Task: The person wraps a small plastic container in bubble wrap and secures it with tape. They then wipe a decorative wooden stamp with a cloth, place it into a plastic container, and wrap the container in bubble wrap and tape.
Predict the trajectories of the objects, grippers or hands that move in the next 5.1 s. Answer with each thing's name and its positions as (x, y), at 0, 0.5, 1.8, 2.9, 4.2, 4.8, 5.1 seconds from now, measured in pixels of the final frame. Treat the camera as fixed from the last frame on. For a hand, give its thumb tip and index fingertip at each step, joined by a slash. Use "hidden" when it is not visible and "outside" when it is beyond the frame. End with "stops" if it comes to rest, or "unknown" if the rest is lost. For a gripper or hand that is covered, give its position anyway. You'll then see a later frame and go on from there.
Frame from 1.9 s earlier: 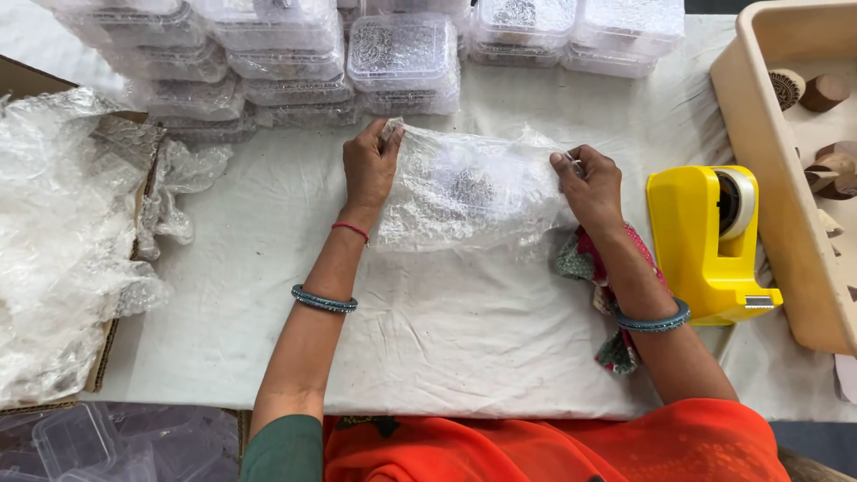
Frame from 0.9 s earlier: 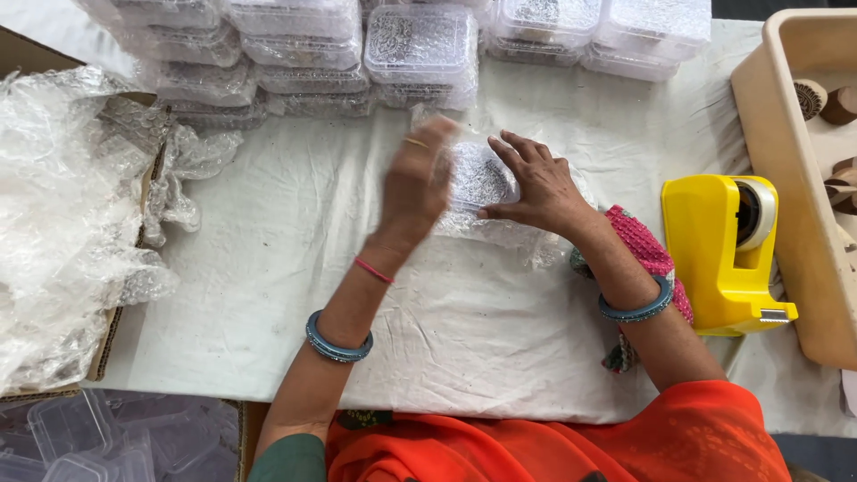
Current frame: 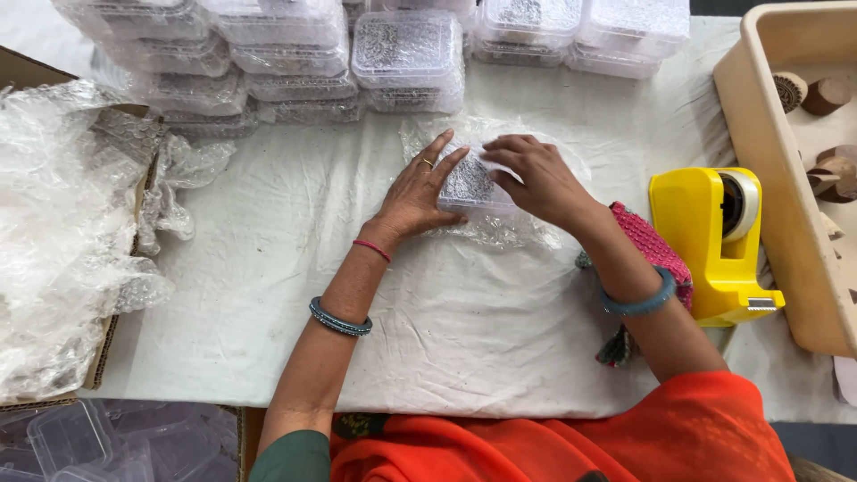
clear plastic container: (482, 179) (481, 177) (477, 198) stops
bubble wrap sheet: (482, 187) (480, 185) (466, 199) (478, 189) (464, 188) (467, 196) (472, 196)
left hand: (465, 228)/(468, 147) (459, 227)/(451, 133) (451, 277)/(460, 222) (464, 196)/(453, 200) (505, 256)/(493, 206) (487, 232)/(482, 207) (478, 220)/(476, 205)
right hand: (493, 176)/(485, 159) (500, 222)/(508, 138) (519, 289)/(504, 223) (498, 196)/(505, 193) (487, 148)/(487, 145) (499, 189)/(493, 185) (487, 205)/(492, 185)

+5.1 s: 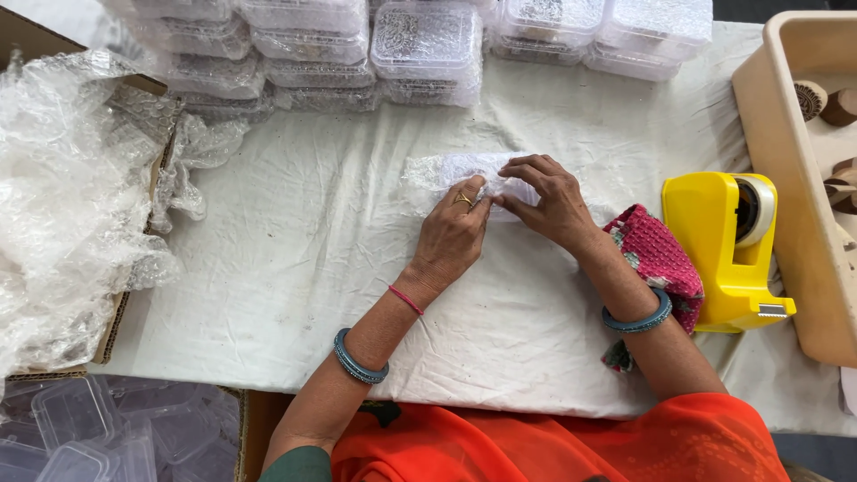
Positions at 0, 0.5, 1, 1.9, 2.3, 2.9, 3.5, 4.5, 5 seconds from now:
left hand: (488, 210)/(486, 195) (489, 222)/(489, 178) (490, 210)/(470, 187) (485, 206)/(482, 175) (480, 194)/(469, 189) (477, 188)/(473, 158) (505, 220)/(501, 181) (503, 224)/(507, 177) (501, 220)/(511, 184)
right hand: (497, 195)/(502, 176) (507, 178)/(506, 170) (510, 169)/(513, 170) (510, 173)/(511, 168) (508, 170)/(513, 168) (503, 169)/(512, 163) (538, 150)/(527, 151) (533, 204)/(534, 200) (509, 239)/(514, 210)

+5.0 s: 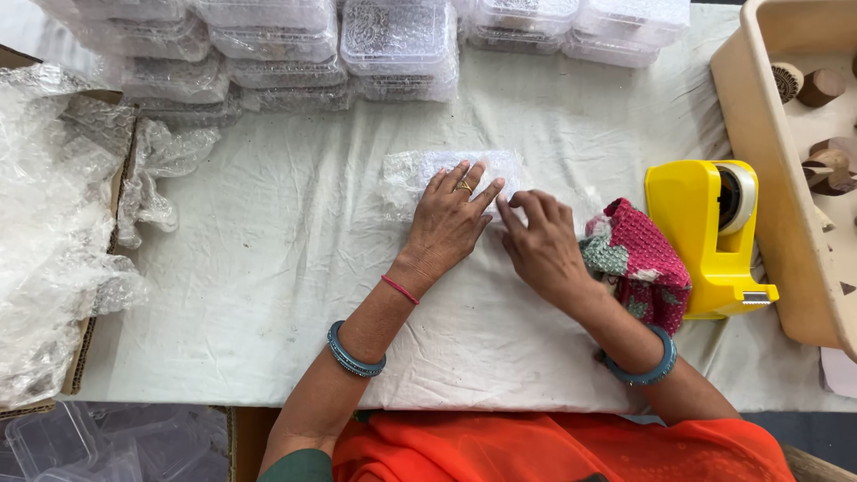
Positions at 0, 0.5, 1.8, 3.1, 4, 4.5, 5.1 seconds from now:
strip of clear tape: hidden hidden hidden (762, 269) (760, 311) (761, 312) (569, 231)
left hand: (490, 216)/(499, 179) (491, 220)/(500, 181) (508, 236)/(492, 182) (497, 241)/(498, 188) (495, 239)/(494, 187) (500, 237)/(498, 183) (508, 238)/(507, 188)
right hand: (499, 236)/(502, 205) (533, 197)/(527, 180) (508, 201)/(496, 182) (773, 279)/(768, 275) (771, 320)/(763, 321) (769, 320)/(767, 319) (576, 235)/(587, 227)

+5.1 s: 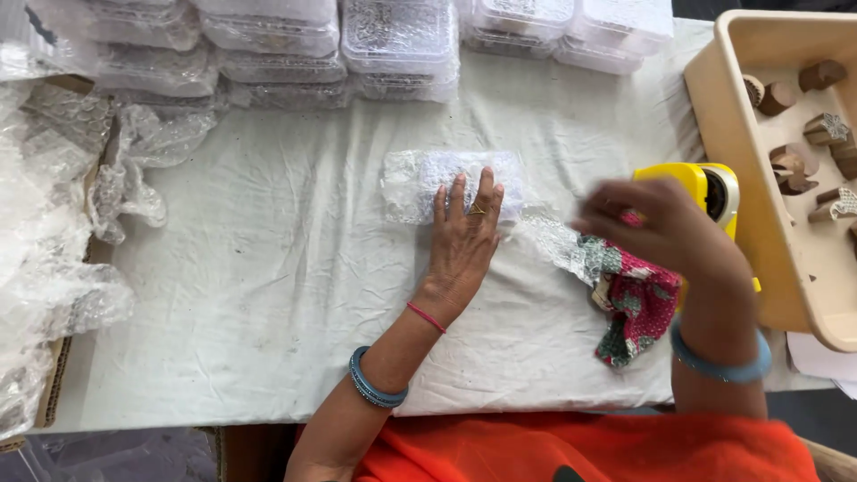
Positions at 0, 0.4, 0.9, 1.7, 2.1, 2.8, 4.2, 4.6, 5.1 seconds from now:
strip of clear tape: (572, 224) (494, 167) (470, 161) hidden hidden hidden hidden hidden hidden
left hand: (498, 233)/(499, 183) (503, 234)/(501, 179) (504, 239)/(503, 180) (497, 236)/(496, 180) (491, 203)/(492, 170) (528, 223)/(519, 168) (517, 233)/(518, 183) stops
right hand: (580, 228)/(587, 220) (497, 168)/(504, 164) (480, 173)/(493, 165) (519, 100)/(542, 99) (571, 207)/(573, 167) (518, 161)/(525, 157) (535, 198)/(551, 186) (546, 170)/(544, 155) (539, 183)/(541, 176)

